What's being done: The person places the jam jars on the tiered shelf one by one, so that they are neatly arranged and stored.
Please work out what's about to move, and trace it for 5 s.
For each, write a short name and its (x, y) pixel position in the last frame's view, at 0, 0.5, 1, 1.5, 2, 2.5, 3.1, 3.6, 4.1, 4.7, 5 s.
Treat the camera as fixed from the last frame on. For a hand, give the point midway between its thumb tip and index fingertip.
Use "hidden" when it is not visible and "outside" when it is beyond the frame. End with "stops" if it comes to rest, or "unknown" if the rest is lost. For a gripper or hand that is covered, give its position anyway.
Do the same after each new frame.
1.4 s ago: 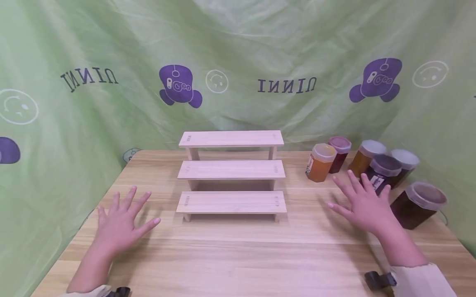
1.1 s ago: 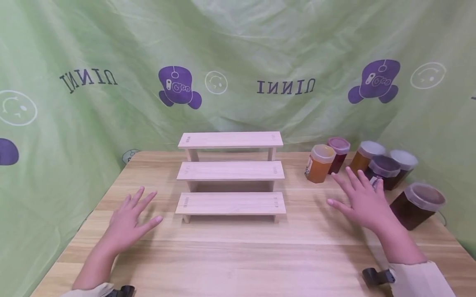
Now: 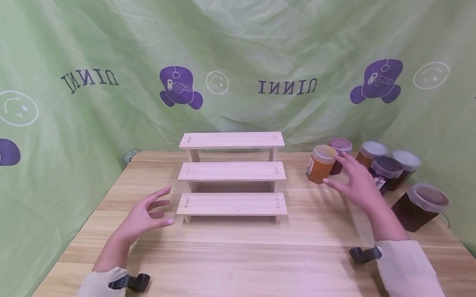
orange jam jar: (321, 164) (321, 164) (321, 164) (321, 164) (320, 166) (319, 168) (313, 172) (313, 170) (313, 161) (312, 150) (311, 143)
left hand: (170, 204) (175, 202) (179, 206) stops
right hand: (331, 168) (326, 161) (326, 157) (325, 156) (327, 156) (326, 158) (320, 162) (320, 158) (319, 149) (319, 136) (317, 128)

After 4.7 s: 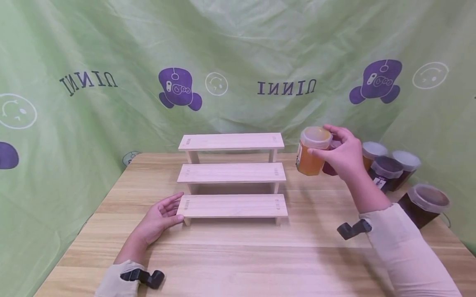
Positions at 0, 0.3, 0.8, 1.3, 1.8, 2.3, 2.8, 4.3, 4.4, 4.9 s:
orange jam jar: (312, 151) (311, 144) (304, 136) (290, 133) (273, 129) (255, 126) (239, 124) (209, 124) (208, 124) (203, 123)
right hand: (319, 137) (317, 129) (311, 118) (296, 114) (276, 112) (256, 109) (240, 107) (209, 109) (207, 109) (201, 108)

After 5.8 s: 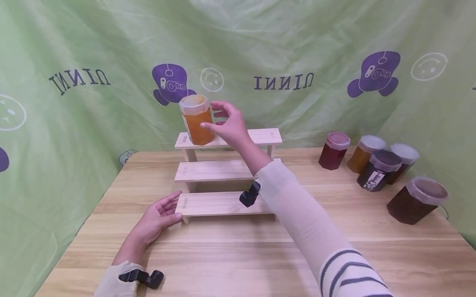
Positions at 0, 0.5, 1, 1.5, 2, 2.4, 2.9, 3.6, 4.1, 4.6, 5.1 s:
right hand: (205, 112) (212, 121) (221, 127) (235, 133) (252, 136) (265, 142) (283, 149) (303, 152) (316, 154) (328, 152) (339, 147)

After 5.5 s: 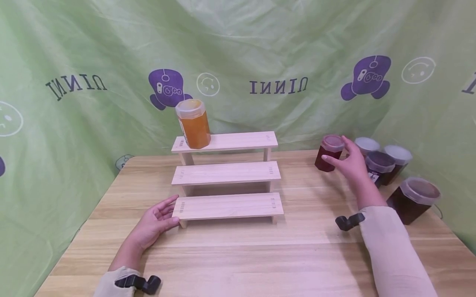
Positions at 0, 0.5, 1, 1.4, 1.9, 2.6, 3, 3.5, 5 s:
dark red jam jar: (329, 153) (329, 153) (328, 153) (326, 155) (323, 157) (317, 162) (313, 165) (309, 168) (304, 162)
right hand: (336, 145) (335, 142) (335, 143) (333, 144) (331, 147) (323, 151) (319, 153) (314, 155) (308, 147)

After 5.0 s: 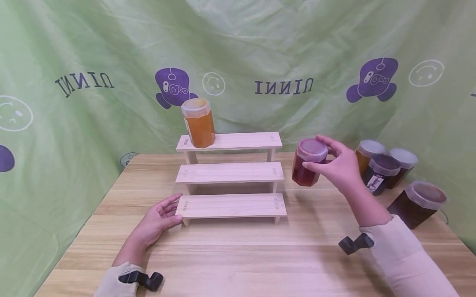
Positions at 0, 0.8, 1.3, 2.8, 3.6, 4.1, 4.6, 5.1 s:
dark red jam jar: (309, 163) (307, 151) (298, 147) (267, 127) (262, 122) stops
right hand: (313, 149) (311, 135) (301, 131) (267, 111) (263, 106) (263, 105) (275, 111) (283, 120)

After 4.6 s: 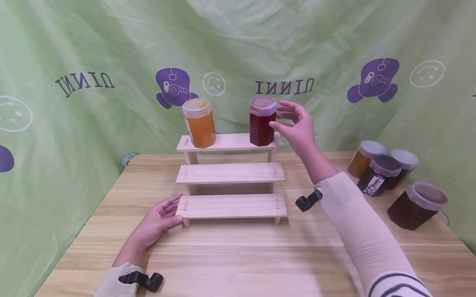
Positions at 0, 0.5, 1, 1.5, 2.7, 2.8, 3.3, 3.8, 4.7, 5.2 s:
right hand: (275, 112) (283, 121) (292, 134) (297, 146) (315, 161) (317, 162) (333, 163) (354, 165) (388, 174) (412, 179)

